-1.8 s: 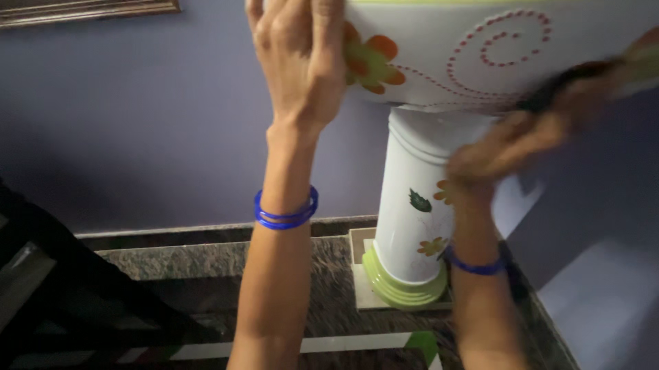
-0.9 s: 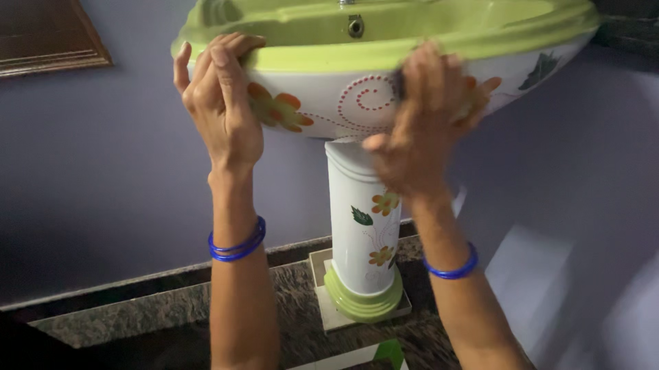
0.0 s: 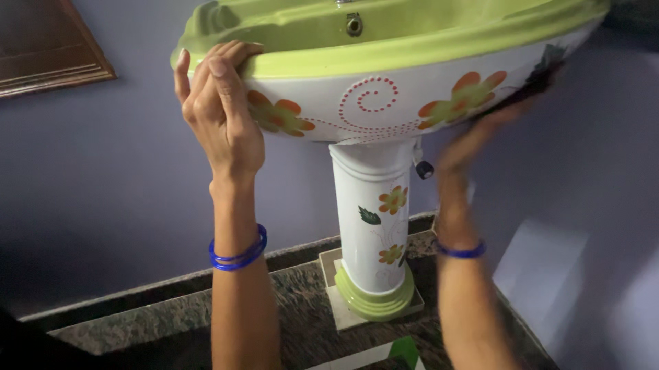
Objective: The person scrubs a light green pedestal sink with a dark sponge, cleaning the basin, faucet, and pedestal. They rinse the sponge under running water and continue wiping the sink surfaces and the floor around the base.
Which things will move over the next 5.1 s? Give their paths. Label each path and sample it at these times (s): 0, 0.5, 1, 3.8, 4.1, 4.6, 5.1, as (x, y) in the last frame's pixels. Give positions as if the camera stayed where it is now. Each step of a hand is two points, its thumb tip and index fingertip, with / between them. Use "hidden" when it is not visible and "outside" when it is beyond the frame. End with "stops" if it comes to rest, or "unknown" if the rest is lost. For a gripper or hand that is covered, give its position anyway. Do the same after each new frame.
dark scrub sponge: (520, 95) (485, 127) hidden (456, 137) (443, 149) (444, 144) (425, 131)
left hand: (215, 63)/(256, 48) (210, 73)/(255, 57) (233, 77)/(258, 69) unknown
right hand: (494, 127)/(540, 90) (447, 143)/(495, 118) (501, 133)/(470, 92) (457, 123)/(460, 107) (445, 144)/(452, 120) (449, 124)/(455, 104) (451, 122)/(446, 110)

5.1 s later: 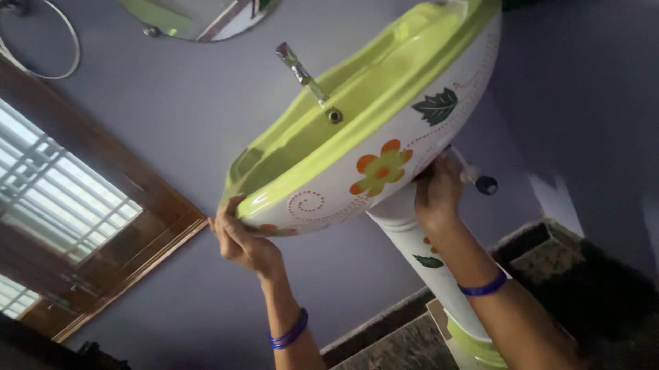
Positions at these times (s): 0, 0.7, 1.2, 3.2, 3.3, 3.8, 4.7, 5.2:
dark scrub sponge: (425, 174) (435, 181) hidden (366, 224) (373, 230) (398, 252) (408, 317) (370, 264)
right hand: (443, 156)/(434, 149) (442, 156)/(428, 145) (426, 154)/(437, 127) (376, 231)/(366, 226) (381, 234)/(373, 231) (404, 252)/(396, 253) (410, 313)/(401, 301) (391, 271)/(376, 267)

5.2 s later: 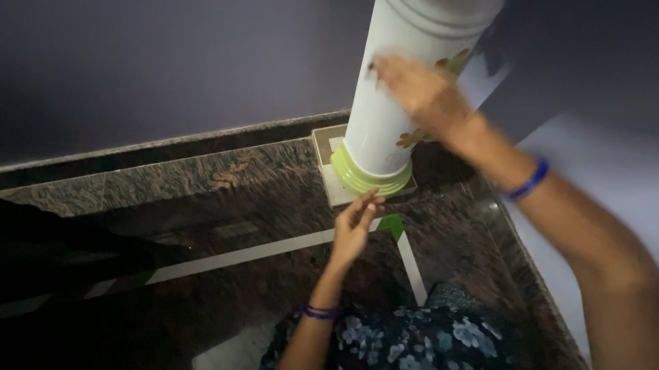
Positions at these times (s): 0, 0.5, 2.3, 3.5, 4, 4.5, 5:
dark scrub sponge: (375, 68) (370, 96) hidden (364, 157) (373, 99) (367, 123) (362, 142)
left hand: (373, 206)/(374, 189) (361, 220)/(354, 198) (361, 217)/(354, 202) (363, 227)/(358, 219) (364, 235)/(357, 230) (369, 241)/(360, 235) (373, 243)/(362, 238)
right hand: (394, 90)/(381, 76) (380, 115)/(373, 99) unknown

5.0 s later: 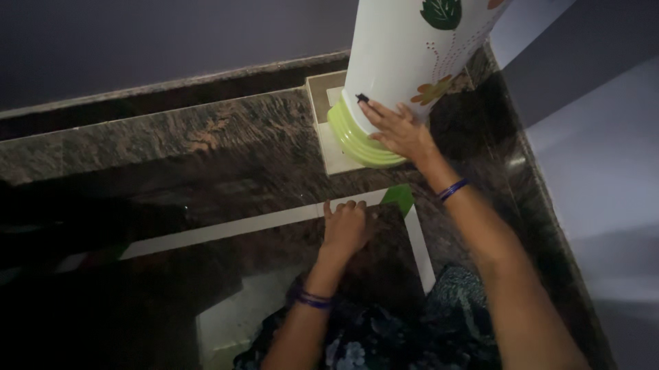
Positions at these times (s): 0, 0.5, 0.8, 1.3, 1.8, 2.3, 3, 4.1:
dark scrub sponge: (364, 100) (363, 127) (382, 91) (382, 85) (382, 79) (384, 137) (408, 130) hidden
left hand: (374, 215)/(362, 209) (366, 219)/(354, 214) (374, 218)/(362, 211) (372, 210)/(366, 199) (371, 212)/(364, 206) (362, 214)/(354, 207) (367, 221)/(357, 211) (359, 221)/(350, 215)
right hand: (370, 138)/(362, 107) (377, 150)/(370, 129) (384, 122)/(384, 95) unknown

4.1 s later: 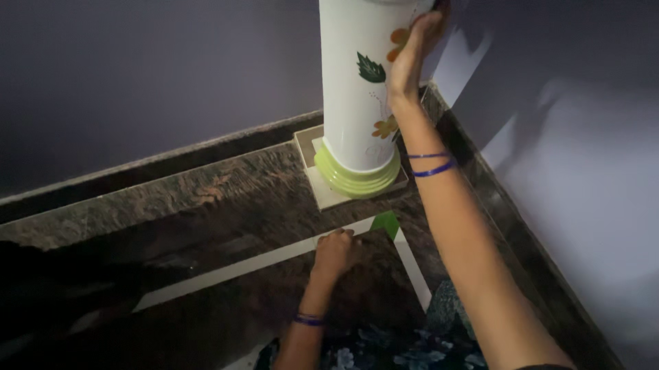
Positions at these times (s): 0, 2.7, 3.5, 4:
left hand: (359, 242)/(350, 237) (362, 250)/(351, 244) (363, 257)/(354, 248) (363, 257)/(353, 240)

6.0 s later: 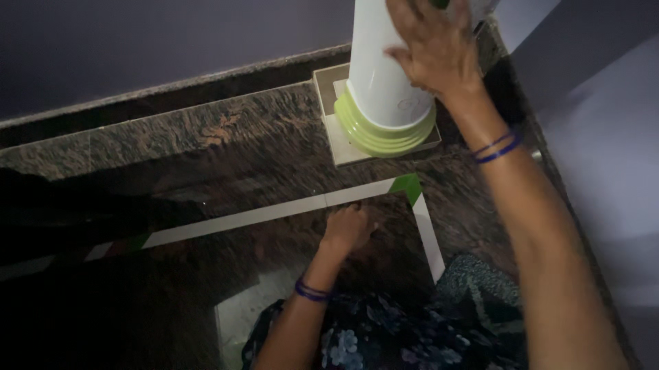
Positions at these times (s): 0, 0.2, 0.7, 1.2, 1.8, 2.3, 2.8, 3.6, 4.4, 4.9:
dark scrub sponge: hidden (389, 73) (384, 106) (359, 56) (357, 124) (340, 98) (337, 107) (344, 128) (336, 134) (362, 154)
left hand: (376, 226)/(366, 214) (377, 226)/(367, 212) (378, 224)/(365, 214) (361, 228)/(349, 215) (347, 234)/(334, 219) (348, 237)/(337, 227) (342, 238)/(331, 229) (350, 239)/(339, 222) (340, 241)/(330, 234) (352, 240)/(340, 229)
right hand: (386, 50)/(393, 1) (391, 114)/(386, 80) (392, 136)/(384, 112) (350, 99)/(355, 64) (355, 162)/(353, 127) (326, 141)/(332, 104) (324, 148)/(331, 112) (333, 168)/(338, 130) (324, 175)/(333, 136) (367, 189)/(361, 157)

